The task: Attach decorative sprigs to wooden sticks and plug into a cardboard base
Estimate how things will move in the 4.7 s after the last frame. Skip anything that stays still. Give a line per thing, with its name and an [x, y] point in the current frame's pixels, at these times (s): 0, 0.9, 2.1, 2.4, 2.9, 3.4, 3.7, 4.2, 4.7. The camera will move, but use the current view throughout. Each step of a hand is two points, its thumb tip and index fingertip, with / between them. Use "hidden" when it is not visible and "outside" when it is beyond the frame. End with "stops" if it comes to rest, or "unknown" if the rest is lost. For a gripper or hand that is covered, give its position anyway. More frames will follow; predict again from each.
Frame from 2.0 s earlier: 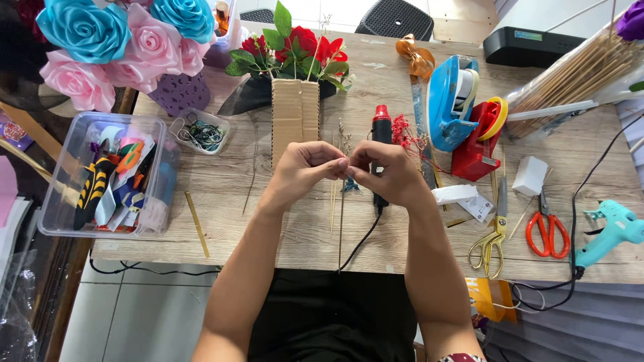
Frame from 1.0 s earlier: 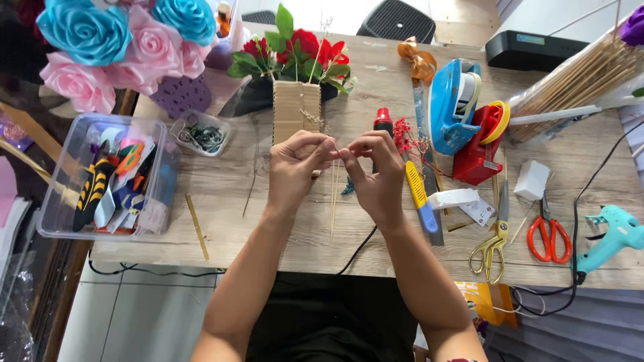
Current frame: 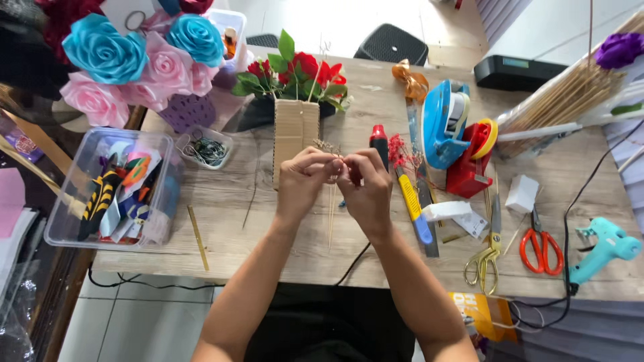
cardboard base with red flowers: [297, 123] [297, 123] [297, 123] [297, 123] [297, 123] [297, 123] [301, 120] [316, 118] [330, 126]
dried sprig on wooden stick: [338, 158] [345, 154] [330, 154] [327, 153] [322, 166] [332, 158] [347, 139] [380, 118] [399, 117]
left hand: [340, 164]/[337, 158] [342, 161]/[341, 155] [334, 155]/[331, 148] [333, 154]/[331, 149] [319, 147]/[323, 143] [297, 138]/[297, 132] [304, 149]/[278, 137] [327, 147]/[294, 139] [337, 153]/[304, 145]
right hand: [344, 162]/[343, 161] [351, 154]/[347, 156] [336, 165]/[334, 162] [333, 167]/[334, 163] [325, 175]/[324, 174] [337, 164]/[331, 166] [341, 155]/[338, 158] [371, 144]/[365, 146] [386, 136]/[383, 132]

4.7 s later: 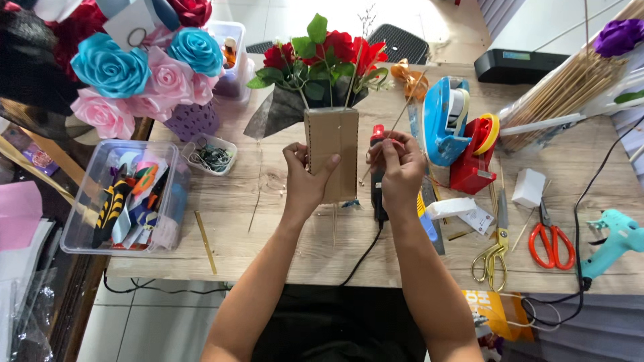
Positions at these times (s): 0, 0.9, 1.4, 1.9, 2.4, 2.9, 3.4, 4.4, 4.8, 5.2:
cardboard base with red flowers: [331, 131] [337, 132] [334, 135] [329, 134] [329, 136] [325, 136] [328, 140] [327, 128] [325, 116] [319, 118]
dried sprig on wooden stick: [399, 119] [309, 40] [300, 35] [302, 48] [292, 49] [290, 58] [301, 62] [282, 64] [300, 70] hidden
thin dried sprig: [259, 191] [259, 191] [259, 191] [259, 191] [259, 191] [259, 191] [259, 191] [259, 191] [259, 191] [264, 178]
left hand: [338, 157]/[306, 151] [351, 164]/[317, 155] [353, 165]/[321, 155] [346, 160]/[317, 153] [343, 162]/[312, 154] [341, 160]/[315, 155] [347, 166]/[317, 155] [332, 150]/[306, 148] [315, 148]/[298, 127] [273, 172]/[262, 157]
right hand: [387, 138]/[383, 135] [319, 73]/[315, 72] [320, 82]/[318, 87] [325, 101]/[327, 102] [314, 94]/[317, 96] [317, 103]/[323, 104] [321, 100]/[325, 105] [362, 144]/[363, 142] [332, 165]/[343, 134] [352, 155]/[357, 135]

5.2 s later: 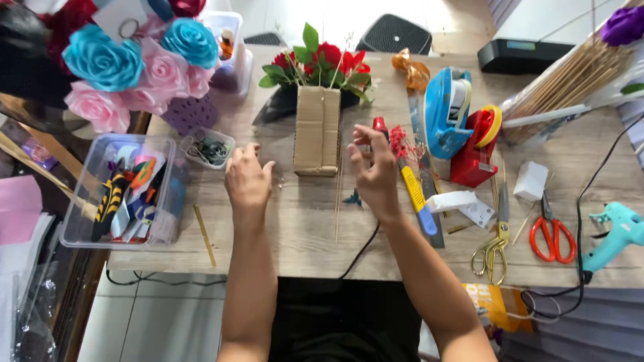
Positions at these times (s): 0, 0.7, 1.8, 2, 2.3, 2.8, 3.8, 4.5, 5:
cardboard base with red flowers: [318, 109] [318, 109] [318, 109] [318, 109] [318, 109] [320, 112] [330, 129] [329, 128] [325, 126]
dried sprig on wooden stick: hidden hidden hidden hidden hidden hidden [286, 74] [278, 67] [271, 67]
thin dried sprig: [262, 173] [269, 155] [263, 161] [273, 146] [301, 161] [349, 137] [389, 86] [382, 74] [382, 79]
left hand: [272, 166]/[261, 151] [271, 172]/[269, 170] [266, 161]/[257, 162] [271, 133]/[275, 135] [294, 138]/[293, 136] [314, 141]/[293, 136] [336, 156]/[315, 141] stops
right hand: [351, 148]/[356, 128] [362, 142]/[361, 131] [358, 146]/[357, 136] [337, 159]/[335, 151] [307, 187]/[303, 185] [360, 144]/[353, 146] [385, 78]/[384, 85] [371, 88]/[369, 95] [367, 93]/[366, 98]

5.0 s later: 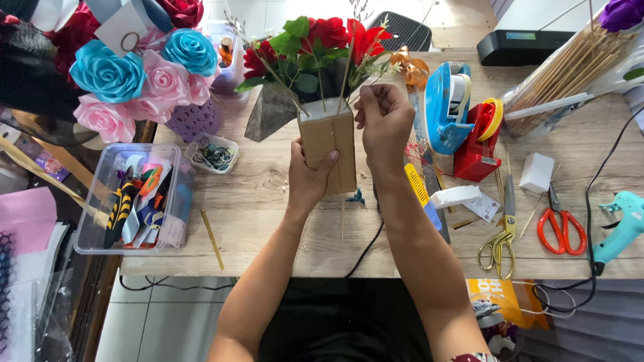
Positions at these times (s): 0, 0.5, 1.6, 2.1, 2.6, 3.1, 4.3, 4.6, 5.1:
thin dried sprig: [378, 74] [373, 59] [378, 57] [367, 65] [372, 66] [391, 49] [369, 59] [369, 59] [375, 60]
right hand: [365, 89]/[364, 94] [347, 93]/[347, 98] [350, 87]/[347, 94] [344, 95]/[342, 102] [356, 80]/[354, 89] [380, 58]/[379, 68] [348, 90]/[345, 100] [345, 92]/[344, 104] [355, 85]/[351, 95]

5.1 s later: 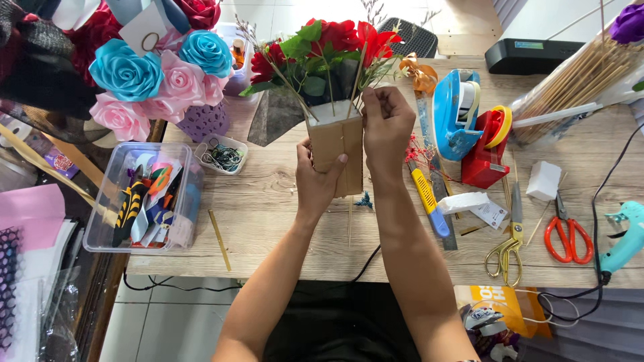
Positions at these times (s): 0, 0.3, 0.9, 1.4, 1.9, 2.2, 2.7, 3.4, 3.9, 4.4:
cardboard base with red flowers: [334, 128] [332, 127] [332, 126] [331, 127] [331, 127] [331, 124] [328, 122] [320, 121] [314, 123] [313, 126]
thin dried sprig: [390, 64] [384, 64] [383, 63] [377, 67] [378, 68] [378, 66] [368, 68] hidden hidden hidden
red dried flower sprig: [414, 150] [414, 150] [414, 150] [414, 150] [414, 150] [414, 150] [414, 150] [414, 150] [414, 150] [387, 98]
left hand: [348, 155]/[319, 139] [347, 155]/[317, 139] [345, 153]/[317, 140] [345, 155]/[316, 139] [345, 152]/[315, 138] [346, 149]/[316, 138] [339, 146]/[313, 138] [330, 138]/[306, 133] [311, 147]/[285, 129] [381, 174]/[375, 149]
right hand: [369, 88]/[365, 98] [362, 94]/[360, 103] [363, 90]/[363, 96] [361, 94]/[360, 101] [357, 97]/[358, 103] [358, 94]/[358, 101] [400, 106]/[397, 113] [425, 146]/[430, 148] [446, 155]/[444, 154] [408, 152]/[408, 149]

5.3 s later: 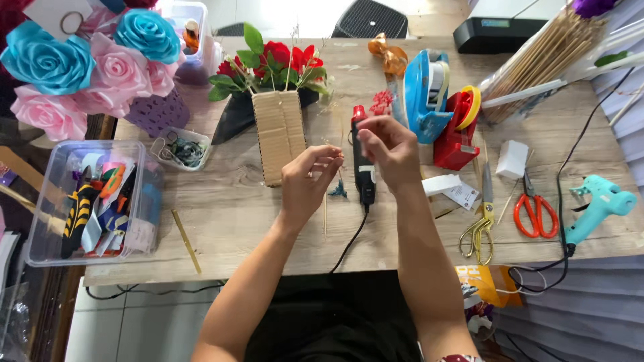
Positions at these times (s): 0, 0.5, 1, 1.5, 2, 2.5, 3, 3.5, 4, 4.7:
dried sprig with beige buds: [348, 136] [342, 153] [339, 155] [333, 152] [328, 156] [329, 153] [328, 156] [333, 153] [331, 156] [374, 135]
left hand: [340, 159]/[339, 150] [332, 153]/[333, 147] [333, 155]/[313, 127] [334, 157]/[306, 128] [333, 158]/[306, 129] [331, 156]/[295, 118] [332, 158]/[307, 119] [324, 155]/[311, 131] [317, 153]/[303, 133] [337, 165]/[317, 133]
right hand: [361, 130]/[360, 124] [348, 142]/[347, 140] [341, 149]/[340, 147] [339, 148]/[337, 147] [338, 150]/[337, 149] [336, 149]/[337, 147] [332, 157]/[335, 150] [328, 160]/[333, 151] [324, 153]/[324, 152] [377, 133]/[381, 131]

